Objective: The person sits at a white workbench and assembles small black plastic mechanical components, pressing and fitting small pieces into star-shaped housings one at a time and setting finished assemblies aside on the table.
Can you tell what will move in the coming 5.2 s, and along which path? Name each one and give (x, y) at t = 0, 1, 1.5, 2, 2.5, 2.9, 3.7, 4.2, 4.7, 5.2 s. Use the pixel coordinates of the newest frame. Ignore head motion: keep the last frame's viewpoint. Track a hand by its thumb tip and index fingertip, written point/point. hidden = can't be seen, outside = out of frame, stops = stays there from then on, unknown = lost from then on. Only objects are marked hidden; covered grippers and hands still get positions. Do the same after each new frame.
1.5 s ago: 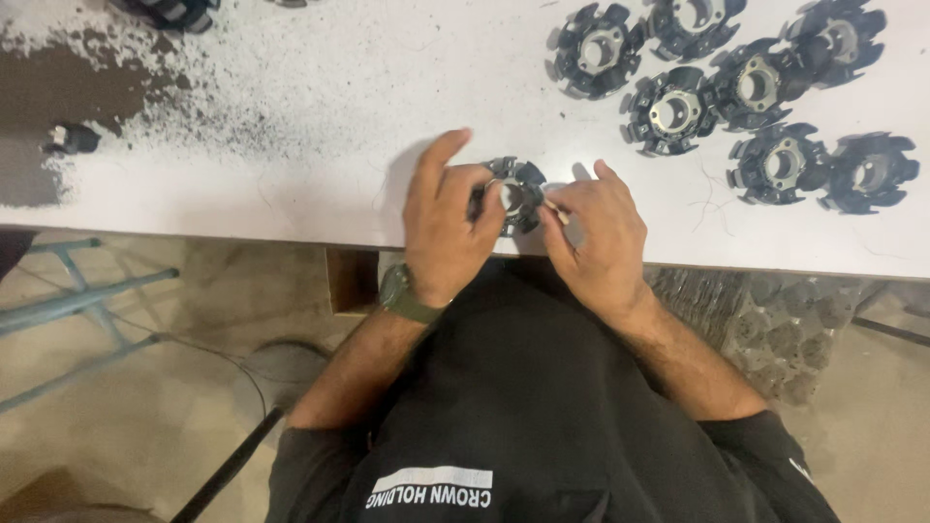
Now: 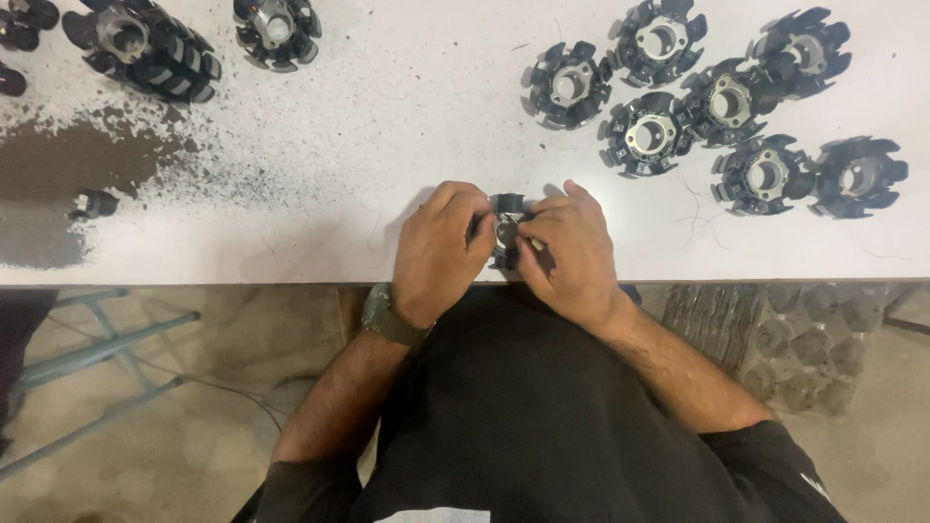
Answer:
small blade with taped handle: (523, 237) (513, 225) (514, 226) (511, 223) (597, 158) (605, 155) (535, 238) stops
black star-shaped housing: (506, 231) (505, 231) (509, 232) (509, 231) (572, 164) (576, 163) stops
black star-shaped housing: (276, 28) (276, 28) (281, 25) (286, 23) (290, 21) (485, 225) stops
left hand: (487, 218)/(483, 211) (487, 229)/(481, 221) (488, 229)/(482, 224) (491, 229)/(484, 223) (362, 6)/outside (512, 263)/(516, 161) (495, 228)/(490, 217) stops
right hand: (520, 242)/(524, 229) (519, 238)/(521, 231) (519, 237)/(521, 231) (525, 233)/(521, 226) (591, 158)/(595, 149) (602, 160)/(607, 149) (526, 238)/(528, 224) stops

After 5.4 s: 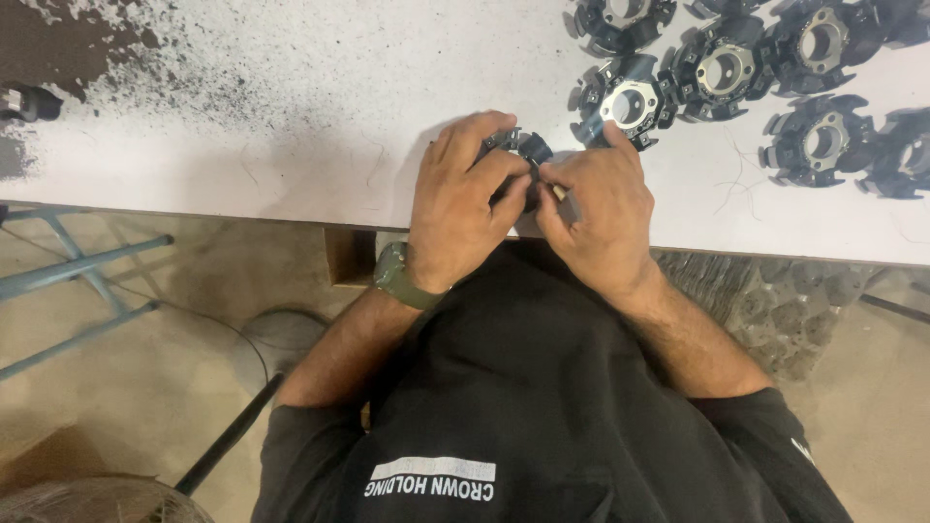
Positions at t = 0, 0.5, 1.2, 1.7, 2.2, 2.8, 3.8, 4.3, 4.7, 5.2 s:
small blade with taped handle: (552, 186) (555, 187) (547, 184) (572, 181) (554, 166) (547, 162) (525, 163) (596, 169) (711, 129) (680, 153)
black star-shaped housing: (513, 169) (513, 166) (513, 167) (506, 171) (509, 167) (509, 171) (514, 175) (572, 180) (668, 135) (693, 135)
black star-shaped housing: outside outside outside outside outside outside hidden hidden hidden (325, 77)
black star-shaped housing: outside outside outside outside outside outside hidden hidden hidden (333, 92)
black star-shaped housing: outside outside outside outside outside outside hidden hidden hidden (338, 91)
left hand: (519, 183)/(515, 168) (516, 169)/(508, 161) (514, 165)/(508, 156) (472, 154)/(449, 140) (507, 160)/(497, 143) (498, 167)/(504, 150) (490, 169)/(489, 157) (430, 91)/(391, 47) unknown
right hand: (546, 185)/(551, 173) (548, 185)/(553, 173) (545, 182)/(543, 173) (564, 180)/(571, 169) (547, 168)/(551, 154) (545, 166)/(547, 148) (532, 179)/(533, 168) (588, 177)/(591, 168) (693, 125)/(707, 115) (399, 283)/(385, 280)

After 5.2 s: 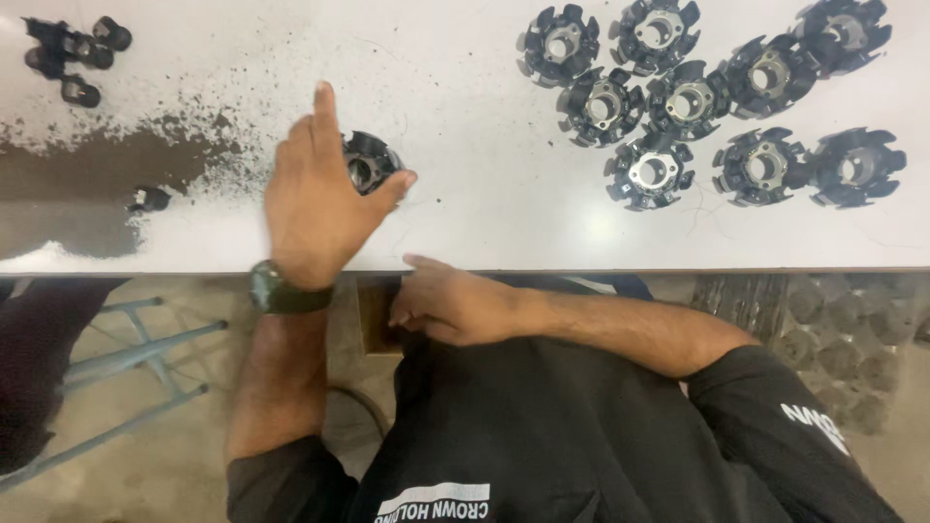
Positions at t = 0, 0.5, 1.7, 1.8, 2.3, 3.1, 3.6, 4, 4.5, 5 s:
small blade with taped handle: (646, 189) (626, 210) (553, 248) (553, 246) (545, 243) (546, 244) (554, 230) (544, 221) (541, 235) (532, 226)
black star-shaped housing: (360, 166) (507, 225) (512, 234) (511, 234) (512, 232) (513, 228) (510, 230) (512, 234) stops
left hand: (401, 184)/(316, 85) (530, 254)/(507, 152) (514, 240)/(508, 227) (513, 237)/(508, 225) (519, 241)/(515, 230) (514, 230)/(512, 220) (510, 218)/(508, 200) (508, 236)/(510, 223) (506, 223)/(503, 212) (500, 232)/(496, 223)
right hand: (421, 318)/(409, 315) (624, 225)/(642, 204) (544, 245)/(546, 231) (545, 247)/(546, 232) (540, 243)/(541, 231) (542, 243)/(539, 231) (548, 229)/(549, 216) (543, 228)/(544, 213) (540, 242)/(541, 229) (537, 239)/(536, 228)

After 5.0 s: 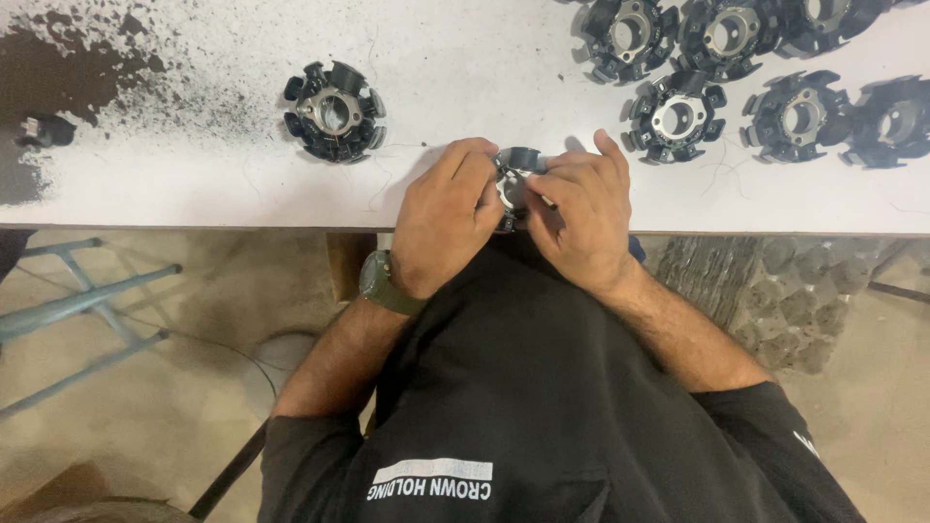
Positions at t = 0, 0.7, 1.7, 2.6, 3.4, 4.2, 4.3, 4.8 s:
small blade with taped handle: (529, 177) (604, 104) (548, 204) (542, 200) (553, 187) (548, 182) (547, 181) (531, 188)
black star-shaped housing: (513, 187) (668, 123) (675, 119) stops
black star-shaped housing: (333, 112) (334, 107) (503, 184) (503, 183) (499, 186) (500, 186) (500, 185) (508, 191)
left hand: (492, 183)/(489, 172) (394, 126)/(282, 22) (505, 195)/(497, 178) (507, 187)/(500, 177) (495, 186)/(482, 167) (485, 169)/(485, 160) (486, 179)/(490, 168) (490, 176)/(490, 159)
right hand: (533, 191)/(535, 180) (609, 113)/(628, 96) (537, 203)/(541, 187) (535, 202)/(539, 189) (543, 187)/(550, 173) (535, 182)/(540, 170) (534, 181)/(539, 168) (530, 197)/(533, 183)

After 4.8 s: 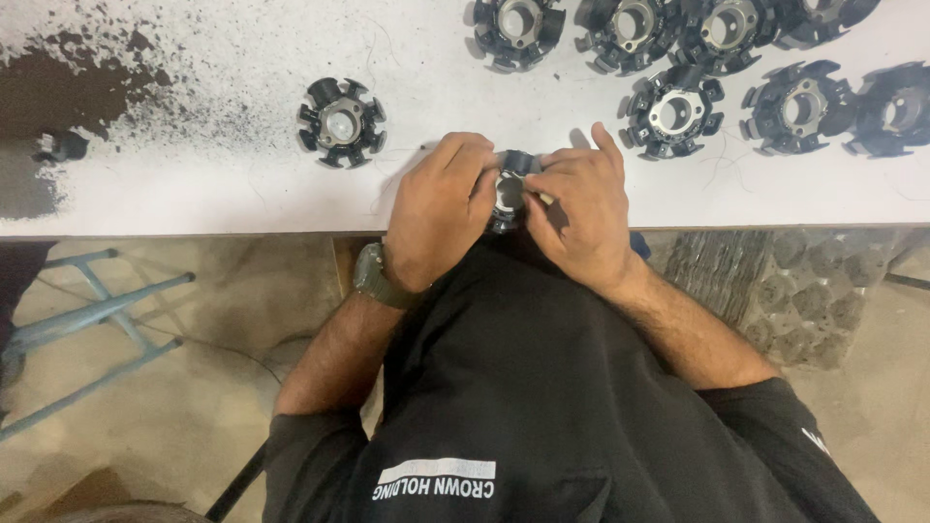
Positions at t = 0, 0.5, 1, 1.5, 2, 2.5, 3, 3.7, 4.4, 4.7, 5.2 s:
small blade with taped handle: (532, 186) (525, 184) (625, 136) (707, 78) (569, 192) (543, 199) (547, 197) (558, 192) (552, 175) (543, 192) (534, 185)
black star-shaped housing: (509, 190) (508, 191) (589, 138) (678, 92) stops
black star-shaped housing: (341, 122) (341, 122) (341, 122) (481, 174) (504, 184) (503, 184) (508, 184) (501, 186) (504, 188) stops
left hand: (491, 175)/(489, 159) (484, 184)/(482, 172) (374, 139)/(312, 102) (486, 212)/(466, 100) (515, 206)/(508, 174) (503, 193)/(498, 178) (509, 185)/(502, 178) (490, 179)/(478, 157) (503, 185)/(507, 167) (497, 171)/(497, 157) (487, 177)/(484, 167)
right hand: (531, 195)/(534, 181) (526, 193)/(525, 181) (609, 141)/(612, 132) (704, 95)/(714, 81) (570, 197)/(583, 184) (534, 199)/(537, 183) (537, 198)/(540, 185) (548, 190)/(553, 178) (543, 178)/(548, 165) (537, 194)/(542, 183) (529, 191)/(532, 181)

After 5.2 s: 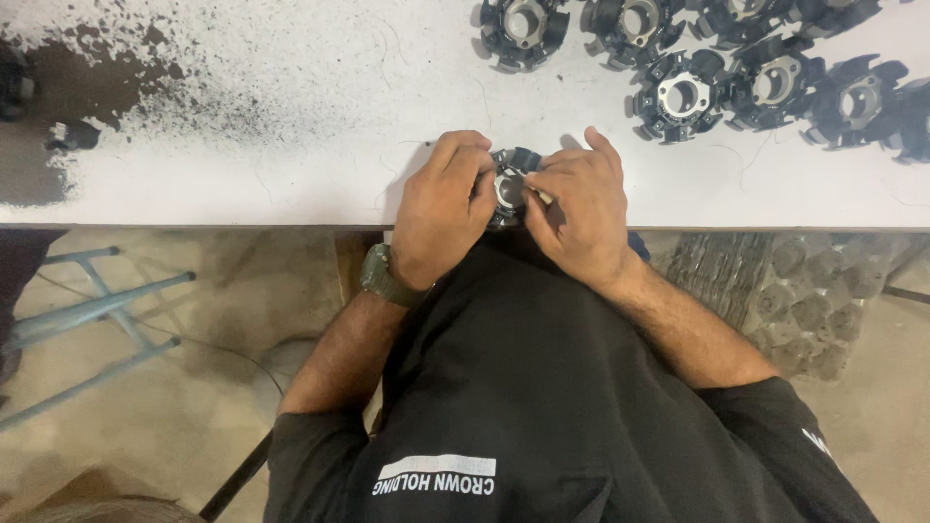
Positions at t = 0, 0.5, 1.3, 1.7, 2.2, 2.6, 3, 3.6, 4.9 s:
small blade with taped handle: (535, 186) (529, 180) (587, 110) stops
black star-shaped housing: (634, 22) (634, 22) (634, 22) (634, 22) (634, 22) (634, 22) (634, 22) (634, 22) (608, 59)
black star-shaped housing: (770, 84) (770, 84) (770, 84) (770, 84) (770, 84) (770, 84) (760, 102) outside hidden
black star-shaped housing: (680, 96) (680, 96) (680, 96) (680, 96) (666, 118) (674, 156) (784, 93) outside hidden
black star-shaped housing: (510, 189) (510, 186) (515, 192) (681, 104) (670, 110) (680, 150) (789, 88) outside hidden
black star-shaped housing: (915, 119) (915, 119) (915, 119) outside (895, 87) (903, 78) outside outside hidden
black star-shaped housing: (857, 103) (857, 103) (857, 103) (857, 103) (869, 90) (885, 77) outside outside hidden
black star-shaped housing: outside outside outside outside outside outside outside outside (625, 40)
black star-shaped housing: (738, 7) (738, 7) (738, 7) (738, 7) (738, 7) (738, 7) (738, 7) (738, 7) (613, 51)
left hand: (488, 175)/(486, 165) (490, 176)/(485, 165) (545, 229)/(519, 135) (670, 170)/(700, 34) (677, 163)/(723, 59) (680, 201)/(732, 102) (777, 150)/(869, 38) outside (529, 79)/(504, 34)
right hand: (529, 191)/(532, 180) (527, 189)/(530, 177) (620, 147)/(637, 128) (874, 136)/outside (798, 130)/(884, 88) (834, 93)/(906, 71) outside outside (613, 109)/(635, 72)

